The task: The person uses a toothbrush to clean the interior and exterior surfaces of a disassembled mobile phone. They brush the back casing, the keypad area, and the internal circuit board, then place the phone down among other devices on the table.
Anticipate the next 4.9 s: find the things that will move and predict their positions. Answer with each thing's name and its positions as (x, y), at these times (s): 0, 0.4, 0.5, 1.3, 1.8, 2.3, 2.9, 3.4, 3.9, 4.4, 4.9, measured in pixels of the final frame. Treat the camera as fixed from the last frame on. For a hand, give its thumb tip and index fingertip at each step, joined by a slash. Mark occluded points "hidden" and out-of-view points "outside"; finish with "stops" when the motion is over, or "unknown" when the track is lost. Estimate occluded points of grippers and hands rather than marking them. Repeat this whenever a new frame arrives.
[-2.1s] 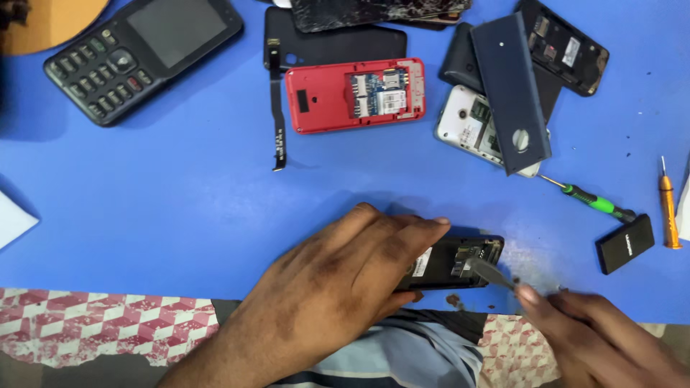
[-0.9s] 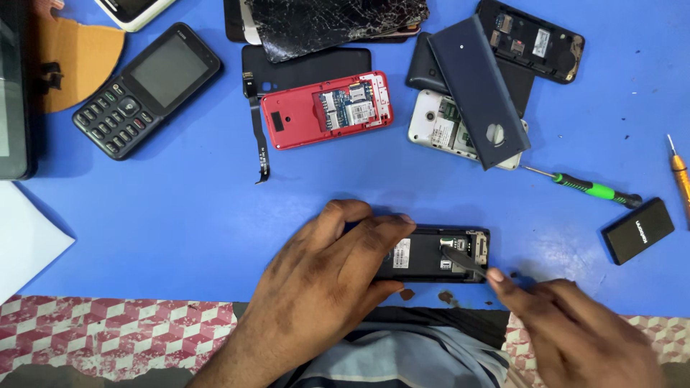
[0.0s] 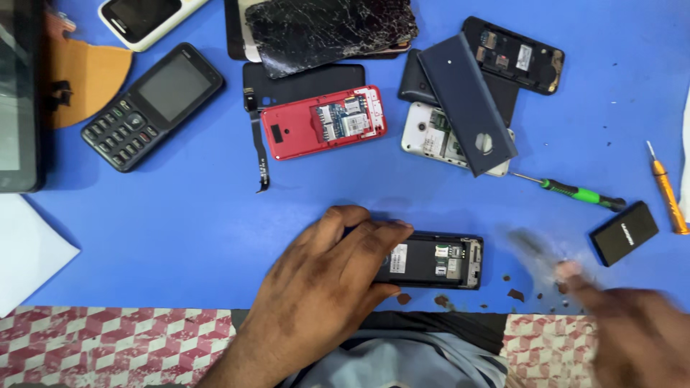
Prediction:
gray and white toothbrush: (577, 282) (536, 291) (520, 321) (513, 305) (512, 303) (519, 290) (523, 311) (514, 286) (513, 276) (517, 299) (538, 312)
left hand: (396, 298)/(400, 230) (399, 296)/(405, 228) (400, 293)/(406, 225) (403, 300)/(410, 230) (399, 296)/(405, 232) (397, 298)/(404, 230) (395, 286)/(409, 222) (396, 297)/(405, 235) (389, 305)/(395, 230) (377, 314)/(386, 223) (386, 308)/(384, 235)
right hand: (552, 313)/(524, 275) (540, 313)/(519, 278) (522, 330)/(506, 302) (525, 331)/(511, 295) (528, 324)/(506, 285) (532, 312)/(511, 278) (530, 329)/(504, 300) (517, 301)/(496, 280) (522, 298)/(505, 278) (514, 308)/(506, 282) (529, 309)/(537, 286)

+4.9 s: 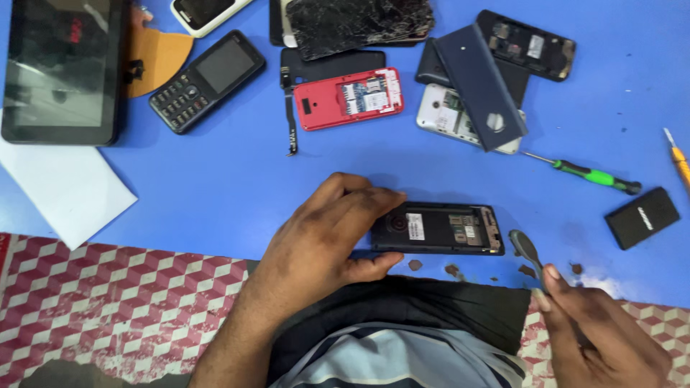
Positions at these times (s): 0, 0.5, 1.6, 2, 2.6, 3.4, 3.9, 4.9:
black phone with back cover removed: (433, 228) (433, 230) (424, 218) (422, 219) (422, 219) (429, 225) (431, 224) (438, 220)
gray and white toothbrush: (554, 299) (461, 307) hidden hidden hidden (521, 313) (469, 317) (461, 284)
left hand: (395, 264)/(397, 196) (400, 269)/(394, 213) (390, 261)/(403, 182) (388, 272)/(392, 184) (396, 267)/(379, 195) (389, 267)/(406, 191) (387, 263)/(411, 181) (401, 245)/(422, 188)
right hand: (545, 296)/(554, 273) (461, 307)/(457, 279) (566, 304)/(568, 303) (534, 272)/(538, 274) (551, 269)/(556, 271) (537, 292)/(528, 302) (474, 285)/(478, 277) (460, 285)/(463, 255)

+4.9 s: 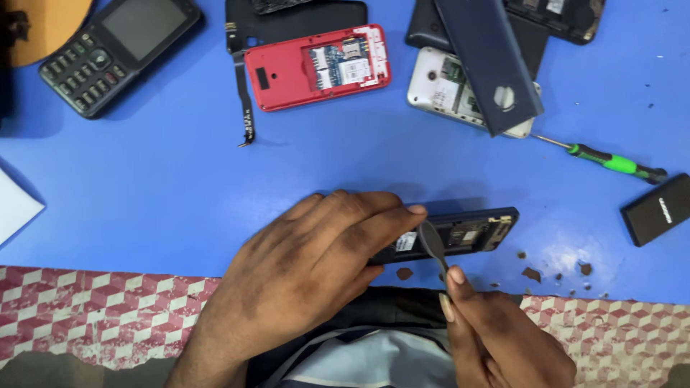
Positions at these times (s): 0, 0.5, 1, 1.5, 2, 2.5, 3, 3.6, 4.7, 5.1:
black phone with back cover removed: (433, 237) (434, 231) (417, 220) (414, 218) (431, 222) (385, 224) (413, 249) (414, 247) (410, 237) (408, 236)
gray and white toothbrush: (458, 300) (560, 295) (500, 310) (514, 326) outside (518, 207) (494, 197) stops
left hand: (386, 270)/(413, 207) (383, 271)/(407, 197) (375, 261)/(387, 187) (369, 261)/(381, 180) (395, 265)/(396, 185) (350, 274)/(313, 187) (349, 284)/(349, 229) (350, 266)/(347, 182) (344, 258)/(340, 173) (342, 260)/(341, 174)
right hand: (457, 299)/(461, 268) (548, 298)/(566, 275) (501, 317)/(507, 291) (458, 300)/(462, 269) (653, 305)/outside (522, 237)/(534, 212) (499, 265)/(510, 224) (513, 264)/(505, 235) (520, 268)/(503, 226) (509, 263)/(495, 223)

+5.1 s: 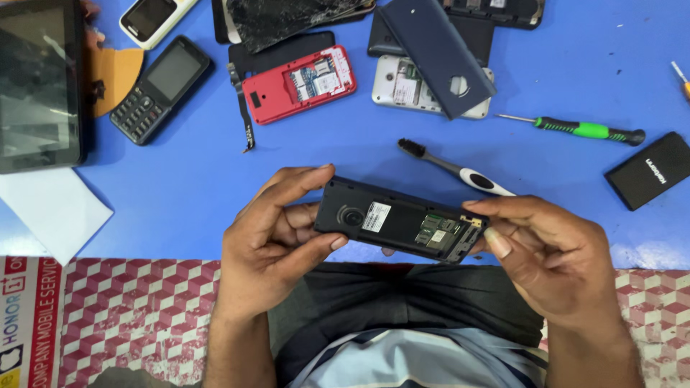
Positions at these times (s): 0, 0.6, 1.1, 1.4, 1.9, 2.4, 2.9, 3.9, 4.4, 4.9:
black phone with back cover removed: (399, 221) (401, 224) (401, 228) (394, 227) (402, 226) (416, 232) (429, 240) (407, 230) (405, 207) (411, 202)
left hand: (338, 238)/(324, 168) (340, 244)/(333, 166) (340, 240)/(333, 164) (343, 231)/(339, 162) (344, 231)/(342, 164) (347, 240)/(345, 173) (340, 247)/(340, 187) (342, 251)/(330, 172) (343, 236)/(324, 159) (349, 231)/(328, 156)
right hand: (494, 237)/(478, 203) (490, 244)/(481, 209) (499, 226)/(477, 194) (472, 248)/(467, 218) (480, 248)/(475, 238) (505, 249)/(504, 248) (514, 251)/(509, 235) (513, 229)/(500, 215) (500, 243)/(503, 173) (503, 243)/(506, 165)

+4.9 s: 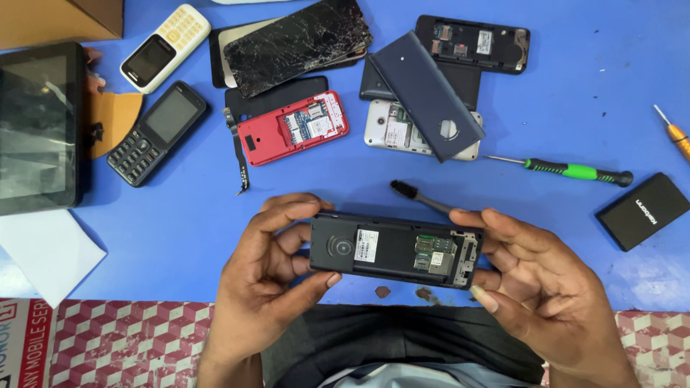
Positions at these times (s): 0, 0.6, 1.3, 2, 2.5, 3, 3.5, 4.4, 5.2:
black phone with back cover removed: (395, 250) (393, 243) (394, 261) (397, 267) (398, 268) (402, 270) (397, 267) stops
left hand: (335, 278)/(314, 207) (351, 273)/(335, 203) (357, 279)/(341, 225) (363, 287)/(345, 239) (357, 291)/(349, 241) (359, 290)/(352, 241) (354, 279)/(347, 232) (352, 278)/(344, 226) (352, 272)/(346, 229)
right hand: (486, 291)/(485, 215) (481, 284)/(483, 224) (477, 265)/(476, 224) (478, 270)/(475, 236) (475, 280)/(469, 236) (481, 280)/(473, 248) (483, 280)/(476, 246) (484, 281)/(474, 245) (480, 283)/(467, 251)

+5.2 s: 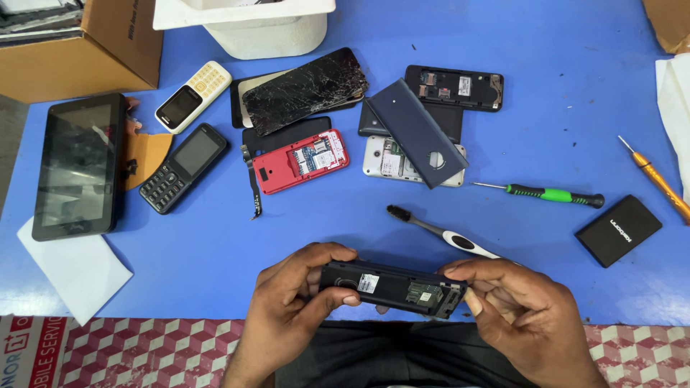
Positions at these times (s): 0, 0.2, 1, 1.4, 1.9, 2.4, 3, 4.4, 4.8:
black phone with back cover removed: (391, 288) (393, 289) (376, 271) (380, 259) (388, 267) (381, 266) (387, 237) (393, 231) (374, 226)
left hand: (352, 291)/(347, 252) (353, 292)/(350, 255) (345, 276)/(325, 217) (359, 247)/(348, 198) (357, 249)/(354, 204) (355, 251)/(351, 206) (377, 261)/(344, 184) (379, 258)/(349, 184) (402, 283)/(338, 185)
right hand: (472, 305)/(459, 274) (471, 306)/(460, 272) (469, 299)/(452, 270) (448, 296)/(427, 269) (463, 315)/(438, 274) (458, 322)/(429, 277) (445, 303)/(432, 255) (431, 297)/(425, 256) (413, 300)/(416, 257)

